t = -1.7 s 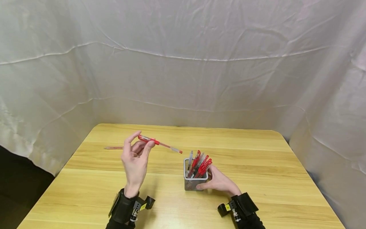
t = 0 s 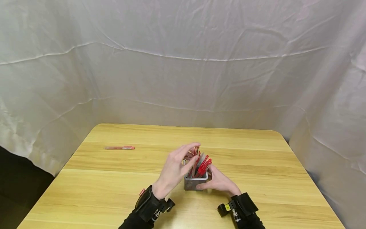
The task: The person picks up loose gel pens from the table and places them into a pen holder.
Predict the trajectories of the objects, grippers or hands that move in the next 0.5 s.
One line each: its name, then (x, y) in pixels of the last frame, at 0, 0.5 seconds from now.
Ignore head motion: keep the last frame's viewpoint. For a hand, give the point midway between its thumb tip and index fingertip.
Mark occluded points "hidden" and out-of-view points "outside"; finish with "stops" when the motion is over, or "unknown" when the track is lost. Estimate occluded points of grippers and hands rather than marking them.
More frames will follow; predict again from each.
red gel pen: (195, 162) (204, 170)

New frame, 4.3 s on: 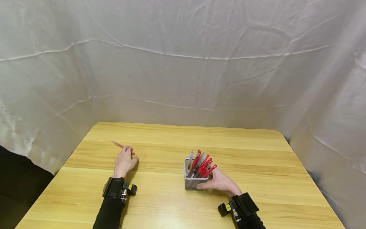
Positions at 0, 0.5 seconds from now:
red gel pen: (123, 147) (138, 153)

